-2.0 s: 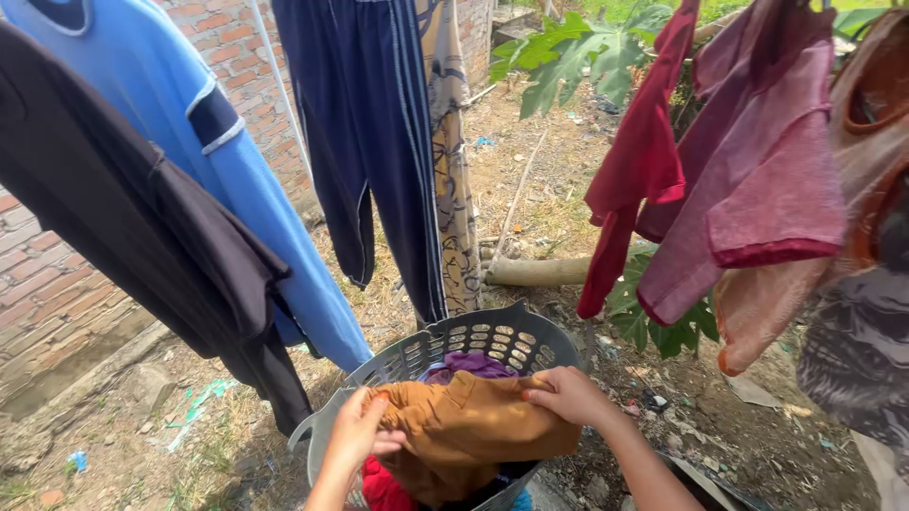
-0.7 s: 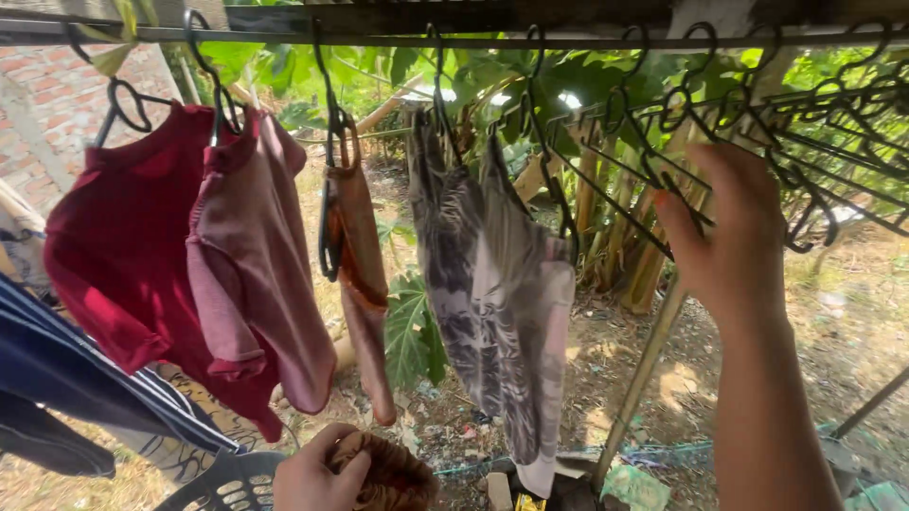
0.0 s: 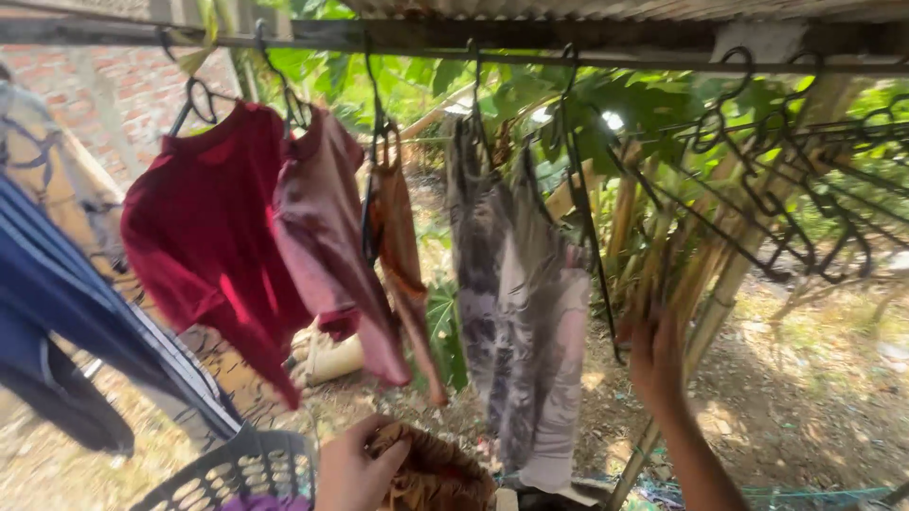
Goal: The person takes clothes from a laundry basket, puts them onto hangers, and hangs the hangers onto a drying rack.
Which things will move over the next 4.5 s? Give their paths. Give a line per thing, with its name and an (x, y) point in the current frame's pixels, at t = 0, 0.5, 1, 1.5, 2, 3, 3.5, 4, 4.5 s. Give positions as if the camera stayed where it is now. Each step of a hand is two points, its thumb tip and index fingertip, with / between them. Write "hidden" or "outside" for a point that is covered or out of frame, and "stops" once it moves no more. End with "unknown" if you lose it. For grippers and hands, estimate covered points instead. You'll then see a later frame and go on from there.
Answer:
brown shorts: (433, 473) (437, 475) (425, 467) (413, 456) (422, 449) (437, 473) (455, 475) (456, 481) (467, 500)
black plastic hanger: (604, 277) (733, 404) (425, 392) (412, 415) (418, 410) (436, 425) (450, 427) (446, 418) (453, 436)
left hand: (405, 440)/(395, 421) (407, 439)/(400, 421) (377, 432)/(374, 415) (321, 424)/(315, 409) (311, 403)/(305, 399) (354, 429)/(353, 423) (336, 416)/(340, 409) (396, 424)/(399, 411) (400, 452)/(394, 447)
right hand: (639, 317)/(634, 307) (667, 431)/(671, 421) (461, 449)/(454, 445) (482, 449)/(487, 436) (498, 444)/(500, 422) (491, 440)/(484, 425) (497, 447)/(493, 426) (471, 444)/(467, 421) (483, 460)/(472, 415)

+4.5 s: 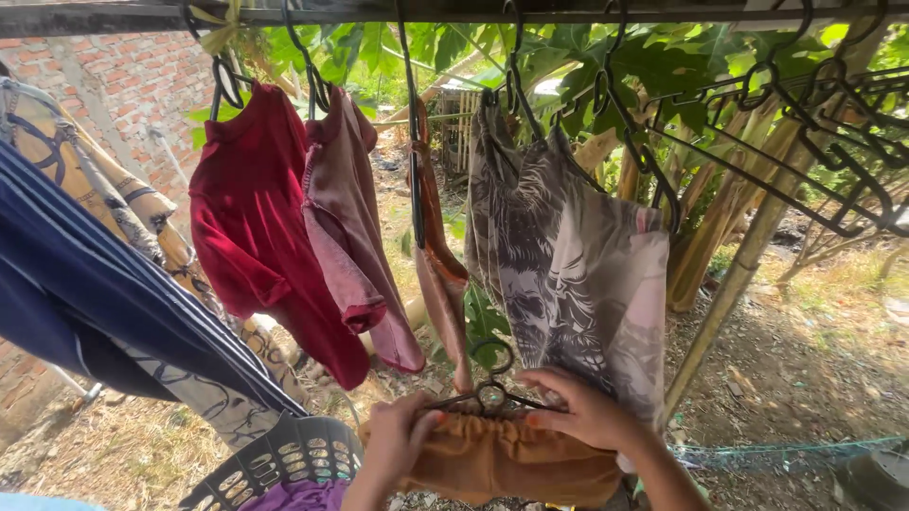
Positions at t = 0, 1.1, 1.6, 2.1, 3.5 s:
brown shorts: (504, 458) (497, 431) (589, 459) (819, 450) (715, 214)
black plastic hanger: (490, 397) (470, 365) (552, 384) (792, 349) (696, 85)
left hand: (439, 414)/(431, 410) (428, 387)/(420, 379) (504, 403)/(489, 382) (521, 409)/(514, 393) (487, 436)/(482, 427)
right hand: (526, 416)/(510, 375) (625, 444)/(618, 431) (736, 449)/(723, 432) outside outside

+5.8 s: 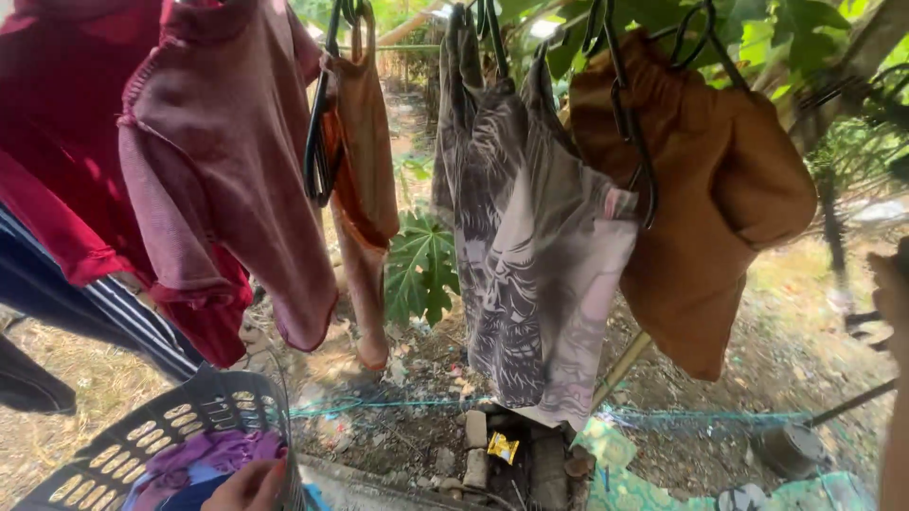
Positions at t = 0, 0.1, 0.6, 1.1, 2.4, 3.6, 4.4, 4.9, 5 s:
bunch of black hangers: (869, 284) (828, 295) (614, 465) (399, 476) outside outside stops
black plastic hanger: hidden hidden hidden hidden hidden hidden (283, 442) (217, 409) (223, 421)
left hand: (284, 465)/(279, 461) (285, 460)/(281, 454) outside/(247, 510) outside outside/(151, 505) outside outside outside outside
right hand: (855, 284)/(863, 296) (807, 317)/(815, 328) (611, 446)/(625, 461) (477, 486)/(490, 463) (311, 450)/(321, 429) (248, 468)/(250, 430) (275, 489)/(294, 464) (240, 467)/(233, 474) (235, 483)/(227, 490)

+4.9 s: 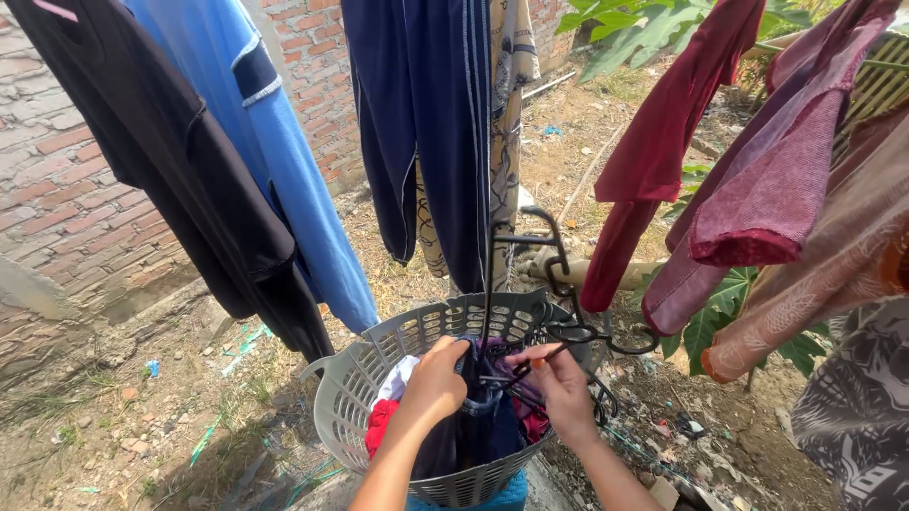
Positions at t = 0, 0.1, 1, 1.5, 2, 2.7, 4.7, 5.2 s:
navy shorts: (469, 419) (475, 420) (460, 391) (470, 379) (500, 361) (539, 384) outside outside
black plastic hanger: (547, 305) (547, 317) (478, 338) (481, 319) (506, 300) (545, 315) outside hidden
left hand: (451, 375)/(466, 342) (451, 378)/(469, 341) (366, 340)/(354, 333) (382, 323)/(372, 313) (404, 314)/(395, 305) (455, 334)/(451, 326) unknown
right hand: (539, 357)/(532, 358) (532, 365)/(524, 366) (548, 351)/(550, 342) (539, 343)/(539, 330) (566, 322)/(560, 301) (640, 357)/(641, 346) outside outside

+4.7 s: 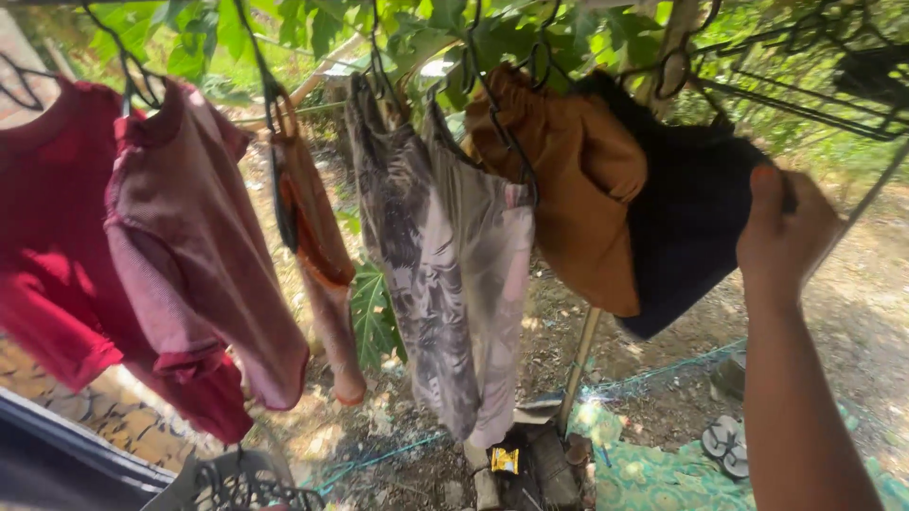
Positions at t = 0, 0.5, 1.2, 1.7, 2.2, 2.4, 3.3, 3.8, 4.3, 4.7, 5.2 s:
navy shorts: (682, 220) (687, 158) hidden hidden hidden hidden hidden hidden hidden hidden hidden
black plastic hanger: hidden hidden hidden (294, 500) (308, 489) (310, 480) outside outside outside outside outside
right hand: (763, 181)/(758, 196) (719, 143)/(726, 145) (342, 481)/(333, 461) (322, 504)/(316, 479) (333, 505)/(336, 481) (333, 502)/(333, 500) outside outside outside outside outside

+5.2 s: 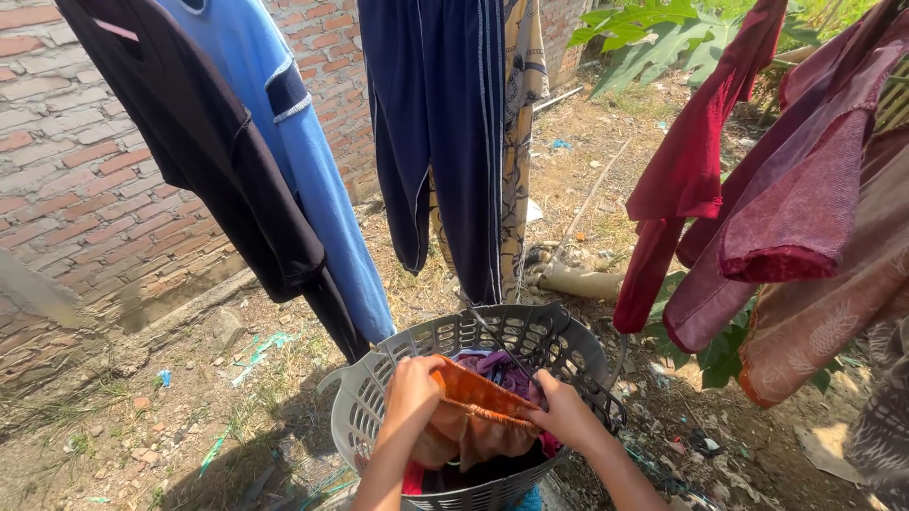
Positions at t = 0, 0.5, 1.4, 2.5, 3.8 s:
peach shorts with orange waistband: (476, 414) (490, 424) (467, 404) (467, 391) (641, 456)
black plastic hanger: (511, 352) (551, 307) (482, 365) (466, 335) (656, 399)
left hand: (431, 378)/(446, 362) (457, 392)/(479, 376) (364, 360)/(354, 355) (411, 355)/(404, 353) (497, 398)/(512, 388)
right hand: (526, 410)/(540, 389) (558, 364)/(549, 362) (549, 384)/(538, 360) (536, 359)/(532, 342) outside/(842, 510)

